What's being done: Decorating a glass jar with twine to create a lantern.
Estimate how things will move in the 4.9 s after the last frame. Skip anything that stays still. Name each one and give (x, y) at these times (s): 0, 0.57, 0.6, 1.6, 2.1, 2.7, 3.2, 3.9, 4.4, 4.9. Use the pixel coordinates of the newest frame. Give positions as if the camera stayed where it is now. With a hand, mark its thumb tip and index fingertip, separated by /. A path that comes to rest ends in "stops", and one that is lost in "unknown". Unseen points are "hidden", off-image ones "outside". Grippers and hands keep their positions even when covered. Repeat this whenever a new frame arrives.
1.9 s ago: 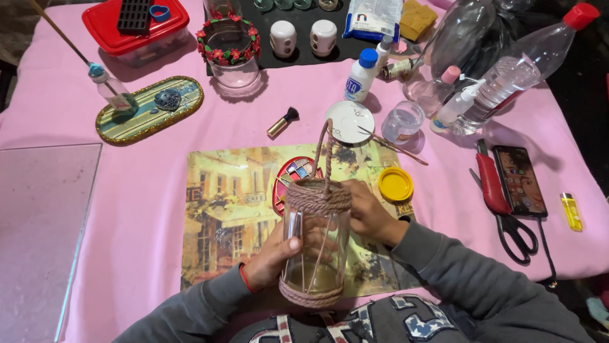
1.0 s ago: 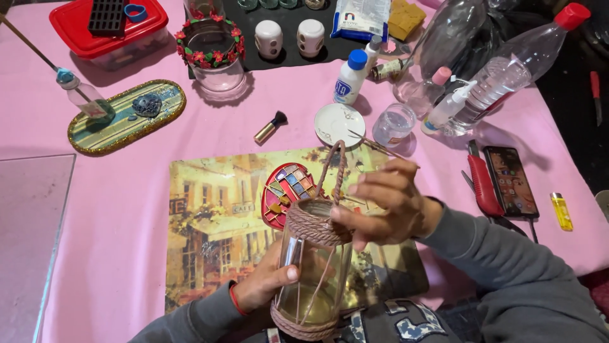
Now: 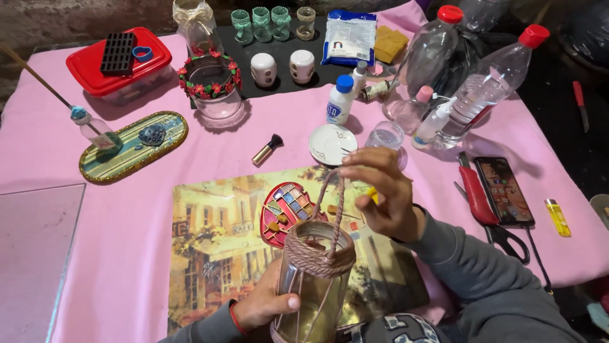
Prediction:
glass jar lantern with rope trim and handle: (312, 286) (312, 284) (312, 285) (304, 274) (298, 270) (298, 274) (298, 267) (287, 254) (290, 249) (296, 251)
left hand: (300, 299)/(324, 257) (300, 298)/(322, 254) (300, 298)/(322, 255) (307, 297)/(301, 232) (301, 293)/(293, 225) (300, 295)/(298, 230) (308, 288)/(296, 231) (302, 279)/(270, 216) (304, 282)/(270, 218) (305, 286)/(272, 219)
right hand: (362, 202)/(344, 173) (366, 211)/(348, 183) (365, 210)/(347, 185) (366, 168)/(330, 189) (378, 165)/(339, 180) (364, 220)/(337, 217) (361, 233)/(352, 202) (361, 236)/(351, 203) (368, 219)/(348, 172) (362, 231)/(312, 171)

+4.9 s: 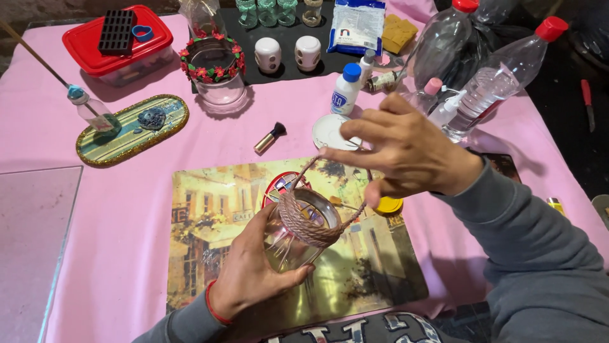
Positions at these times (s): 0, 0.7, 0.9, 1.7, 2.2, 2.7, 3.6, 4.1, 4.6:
glass jar lantern with rope trim and handle: (300, 233) (301, 272) (301, 277) (294, 256) (296, 257) (291, 254) (256, 234) (260, 207) (272, 213)
left hand: (308, 268)/(277, 202) (285, 271)/(316, 244) (275, 263)/(313, 263) (277, 242)/(309, 240) (281, 247)/(314, 236) (274, 250)/(310, 235) (230, 243)/(275, 188) (242, 218)/(268, 179) (258, 226)/(282, 188)
right hand: (370, 211)/(321, 152) (382, 262)/(344, 193) (377, 215)/(344, 146) (359, 258)/(306, 207) (352, 245)/(314, 202) (351, 251)/(327, 201) (355, 244)/(332, 200) (311, 246)/(311, 231) (310, 235)/(309, 229)

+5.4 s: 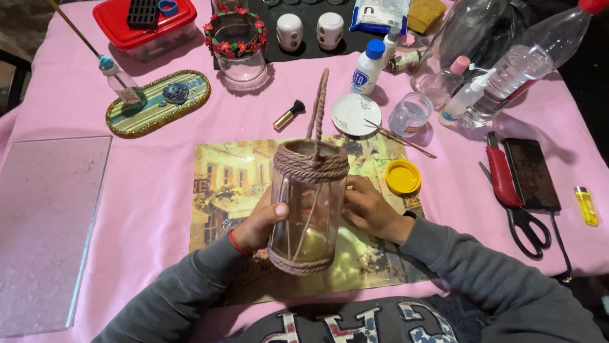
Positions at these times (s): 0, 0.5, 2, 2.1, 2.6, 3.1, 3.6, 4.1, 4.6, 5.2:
glass jar lantern with rope trim and handle: (306, 207) (318, 233) (322, 236) (324, 238) (322, 238) (323, 235) (326, 243) (325, 244) (323, 236) (325, 228)
left hand: (290, 205)/(320, 178) (301, 227)/(336, 201) (304, 246)/(342, 200) (309, 253)/(353, 197) (302, 253)/(347, 197) (304, 249)/(348, 200) (313, 259)/(349, 218) (315, 255)/(351, 220) (314, 251)/(340, 212) (319, 251)/(339, 199)
right hand: (335, 208)/(334, 200) (376, 245)/(355, 196) (419, 226)/(372, 195) (416, 223)/(371, 194) (408, 226)/(370, 198) (416, 244)/(365, 216) (401, 221)/(346, 176) (399, 246)/(330, 179) (441, 245)/(368, 190) (469, 191)/(354, 209)

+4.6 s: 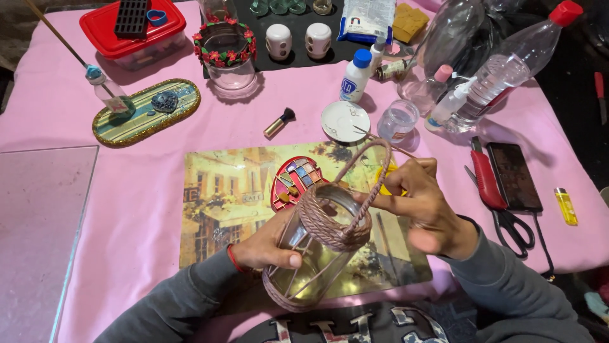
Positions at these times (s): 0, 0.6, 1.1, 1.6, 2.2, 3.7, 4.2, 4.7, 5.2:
glass jar lantern with rope trim and handle: (315, 247) (317, 239) (319, 245) (318, 245) (309, 230) (311, 209) (320, 225) stops
left hand: (306, 263)/(332, 221) (312, 263)/(331, 209) (314, 259)/(339, 220) (314, 251)/(340, 225) (293, 215)/(321, 206) (305, 199)/(321, 180) (330, 214)/(329, 201) (333, 219)/(328, 203) (343, 230)/(321, 191)
right hand: (432, 255)/(359, 199) (459, 202)/(346, 219) (380, 295)/(352, 234) (378, 283)/(350, 221) (379, 253)/(354, 186) (320, 214)/(317, 205) (361, 246)/(338, 188) (357, 249)/(328, 190) (335, 244)/(316, 173)

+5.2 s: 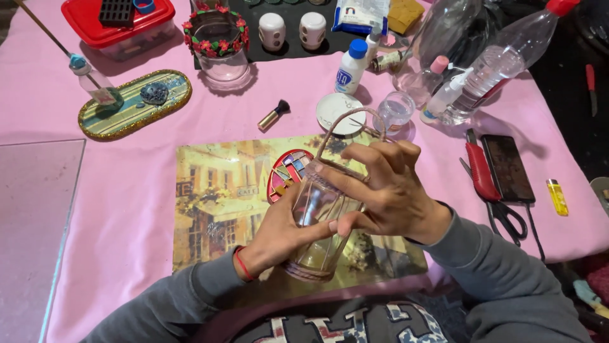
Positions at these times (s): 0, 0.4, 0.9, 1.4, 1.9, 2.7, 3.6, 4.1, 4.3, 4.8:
glass jar lantern with rope trim and handle: (323, 219) (318, 211) (313, 209) (318, 220) (323, 225) (317, 228) (296, 192) (299, 203) (300, 203) (298, 195)
left hand: (344, 226)/(321, 186) (338, 217)/(313, 181) (333, 218)/(303, 177) (334, 213)/(329, 200) (315, 217)/(336, 196) (295, 214)/(339, 196) (262, 182)/(305, 166) (273, 181)/(316, 179) (277, 180)/(314, 182) (268, 182)/(318, 176)
right hand: (337, 239)/(318, 168) (345, 240)/(324, 172) (336, 248)/(315, 179) (375, 260)/(351, 189) (373, 258)/(356, 189) (378, 248)/(351, 171) (324, 214)/(329, 217) (310, 210)/(306, 205) (307, 209)/(306, 205) (361, 272)/(347, 225)

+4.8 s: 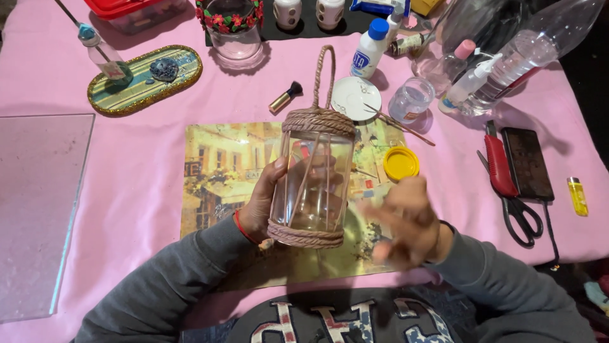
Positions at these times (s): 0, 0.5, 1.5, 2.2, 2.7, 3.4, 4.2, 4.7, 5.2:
glass jar lantern with rope trim and handle: (312, 178) (320, 192) (317, 186) (322, 184) (322, 189) stops
left hand: (283, 163)/(333, 160) (293, 169)/(344, 176) (291, 155)/(330, 167) (307, 165)/(333, 172) (313, 171)/(340, 175) (317, 174)/(344, 183) (315, 174)/(339, 180) (316, 176)/(338, 182) (317, 172)/(340, 186)
right hand: (374, 259)/(362, 211) (368, 252)/(339, 198) (365, 287)/(326, 225) (364, 211)/(336, 159) (347, 273)/(318, 215) (355, 259)/(329, 205) (351, 254)/(330, 208) (367, 202)/(350, 163) (367, 198)/(347, 164)

